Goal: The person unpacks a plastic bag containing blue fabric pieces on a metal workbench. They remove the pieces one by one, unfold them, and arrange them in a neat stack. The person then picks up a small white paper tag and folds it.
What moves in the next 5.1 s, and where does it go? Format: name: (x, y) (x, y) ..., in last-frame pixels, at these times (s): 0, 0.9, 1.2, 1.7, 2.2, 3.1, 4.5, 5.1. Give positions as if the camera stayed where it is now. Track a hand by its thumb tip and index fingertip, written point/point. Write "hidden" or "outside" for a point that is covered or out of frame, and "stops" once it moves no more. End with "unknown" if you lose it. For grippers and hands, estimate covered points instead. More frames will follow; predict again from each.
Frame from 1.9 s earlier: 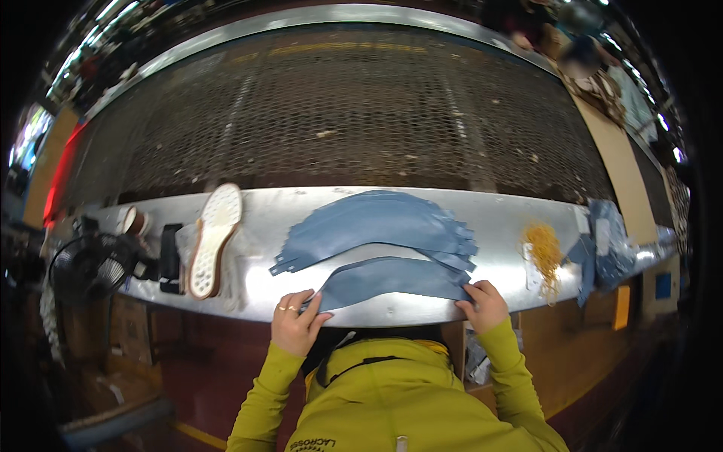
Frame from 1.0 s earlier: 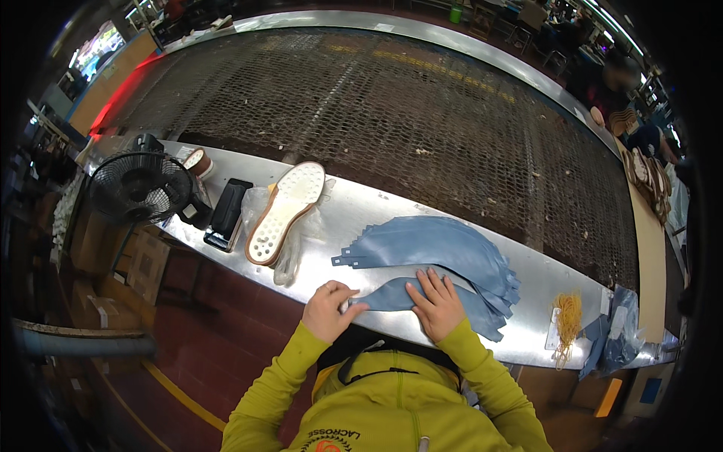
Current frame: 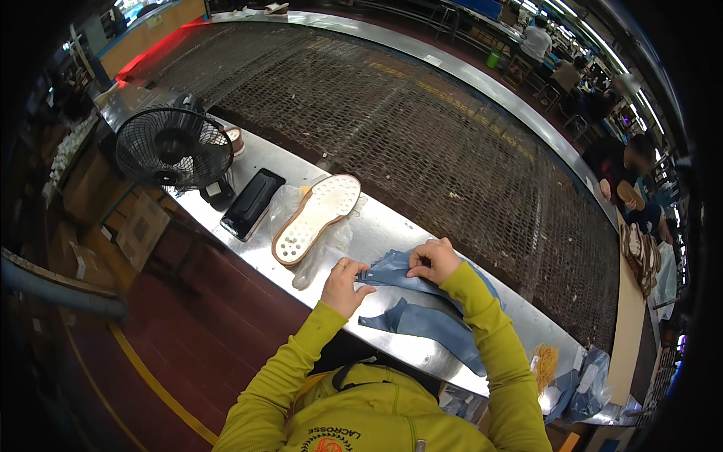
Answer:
curved blue fabric piece: (435, 277) (444, 281) (442, 285) (424, 331) (421, 330) (421, 331) (506, 336) (506, 337)
curved blue fabric piece: hidden hidden hidden (437, 273) (437, 273) (435, 279) (449, 313) (454, 302)
left hand: (373, 290)/(366, 270) (395, 369)/(407, 339) (393, 378)/(406, 344) (392, 377)/(403, 344) (360, 297)/(355, 286) (372, 291)/(368, 283) (374, 308)/(392, 309) (380, 280)/(383, 277)
right hand: (408, 279)/(414, 270) (427, 274)/(424, 268) (427, 274)/(423, 269) (403, 320)/(401, 314) (401, 321)/(401, 315) (400, 321)/(400, 316) (452, 330)/(469, 312) (486, 366)/(508, 359)

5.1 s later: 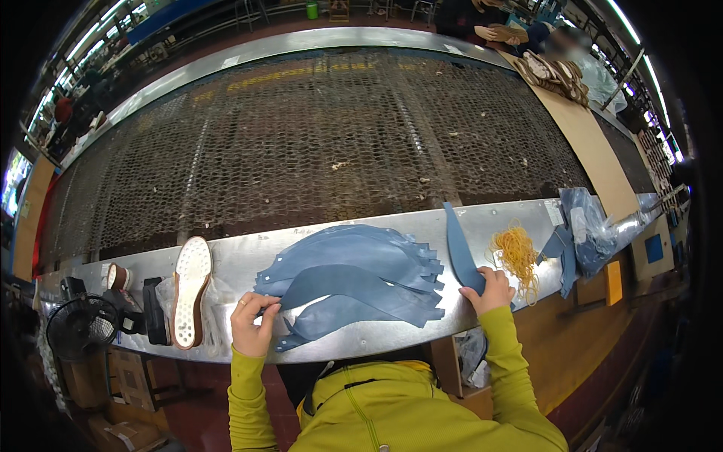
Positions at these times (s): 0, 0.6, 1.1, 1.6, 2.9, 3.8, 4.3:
curved blue fabric piece: (350, 280) (335, 290) (329, 256) (330, 256) (346, 300) (358, 298) (357, 302)
left hand: (275, 306)/(275, 302) (280, 310)/(270, 296) (288, 276)/(274, 266) (285, 278)/(280, 274) (303, 327)/(299, 325) (288, 339)/(280, 332) (293, 349)/(278, 334)
right hand: (462, 293)/(480, 270) (380, 304)/(373, 285) (374, 255)/(371, 233) (366, 271)/(365, 226) (400, 317)/(389, 271) (425, 322)/(426, 296) (423, 316)/(424, 311)

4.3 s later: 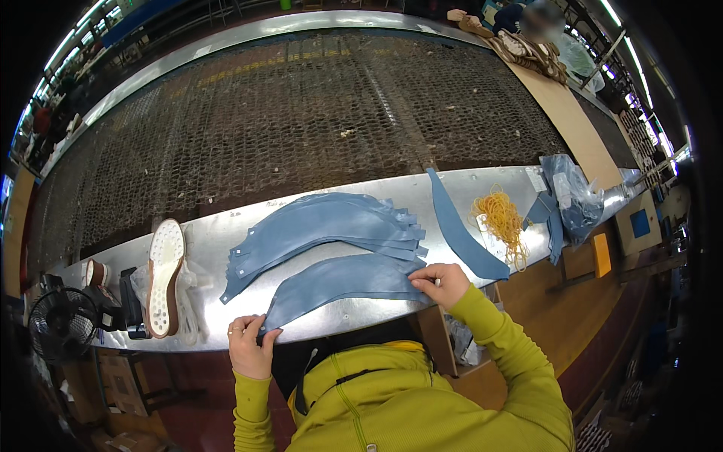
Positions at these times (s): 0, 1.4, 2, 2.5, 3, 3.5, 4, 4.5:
curved blue fabric piece: (341, 275) (333, 280) (331, 277) (331, 277) (330, 276) (320, 277) stops
right hand: (413, 287)/(413, 283) (429, 292)/(427, 273) (430, 289)/(425, 273) (433, 287)/(427, 271) (430, 287)/(425, 272) (329, 317)/(319, 306) (290, 322)/(264, 310) (285, 316)/(272, 306)

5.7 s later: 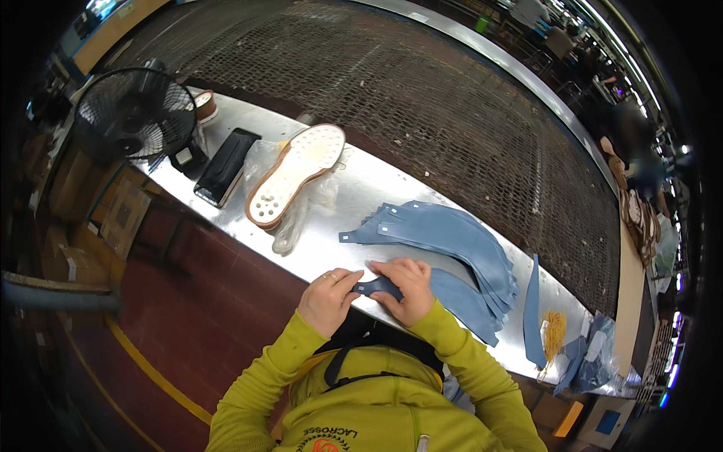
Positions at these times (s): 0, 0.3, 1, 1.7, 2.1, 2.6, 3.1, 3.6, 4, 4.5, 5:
curved blue fabric piece: (444, 289) (429, 287) (434, 290) (430, 291) (430, 291) (428, 289) stops
left hand: (356, 296)/(363, 274) (354, 297)/(365, 285) (345, 294)/(356, 286) (336, 292)/(345, 286) (336, 292)/(345, 286) (341, 296)/(353, 290) (350, 299)/(362, 286) (350, 295)/(357, 288) (360, 288)/(360, 274) (383, 240)/(373, 225) (388, 238)/(380, 220)
right hand: (376, 298)/(375, 270) (443, 313)/(464, 271) (476, 349)/(488, 333) (471, 349)/(481, 337) (471, 346)/(481, 334) (479, 346)/(485, 337) (481, 340)/(486, 337) (482, 340)/(484, 338) (487, 339)/(495, 337) (435, 240)/(442, 226) (437, 229)/(445, 217)

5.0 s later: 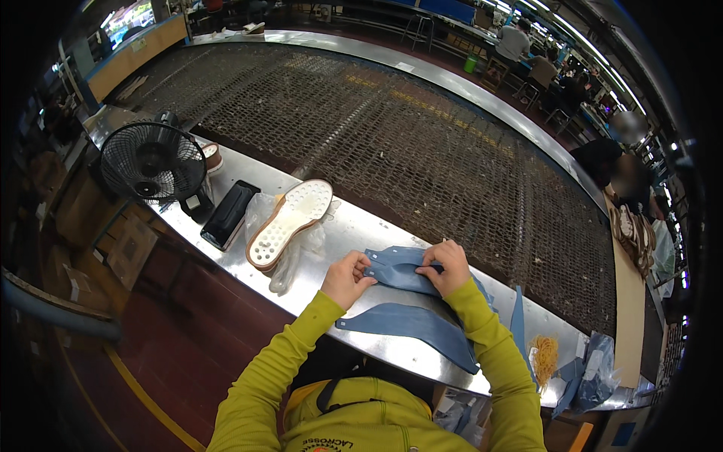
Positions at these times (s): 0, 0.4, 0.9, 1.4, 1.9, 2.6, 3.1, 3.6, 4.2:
curved blue fabric piece: (424, 277) (433, 274) (438, 276) (450, 284) (571, 373) (511, 344) (518, 328) stops
left hand: (374, 282)/(367, 265) (371, 286)/(370, 257) (359, 275)/(360, 260) (325, 272)/(325, 263) (330, 287)/(325, 277) (323, 276)/(319, 266) (355, 281)/(352, 266) (374, 278)/(374, 271) (367, 270)/(367, 251)
right hand: (419, 271)/(426, 260) (425, 261)/(428, 255) (427, 269)/(429, 265) (450, 274)/(444, 259) (586, 367)/(592, 362) (504, 328)/(515, 315) (465, 336)/(477, 325) (435, 299)/(440, 281) (397, 262)/(395, 256)

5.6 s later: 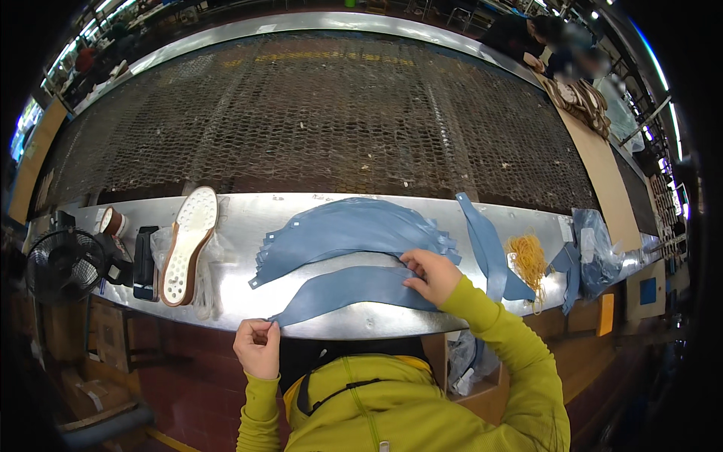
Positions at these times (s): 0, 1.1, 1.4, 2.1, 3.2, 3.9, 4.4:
curved blue fabric piece: (352, 233) (352, 233) (347, 230) (365, 226) (381, 217) (372, 218) (365, 227)
left hand: (272, 323)/(268, 326) (287, 314)/(272, 300) (274, 283)/(258, 276) (292, 241)/(289, 234) (304, 234)/(300, 219) (301, 234)/(298, 216) (295, 235)/(293, 224)
right hand: (404, 287)/(403, 261) (440, 307)/(452, 267) (420, 254)/(426, 229) (425, 247)/(434, 244) (441, 267)/(445, 258) (428, 271)/(440, 253) (417, 280)/(432, 256)

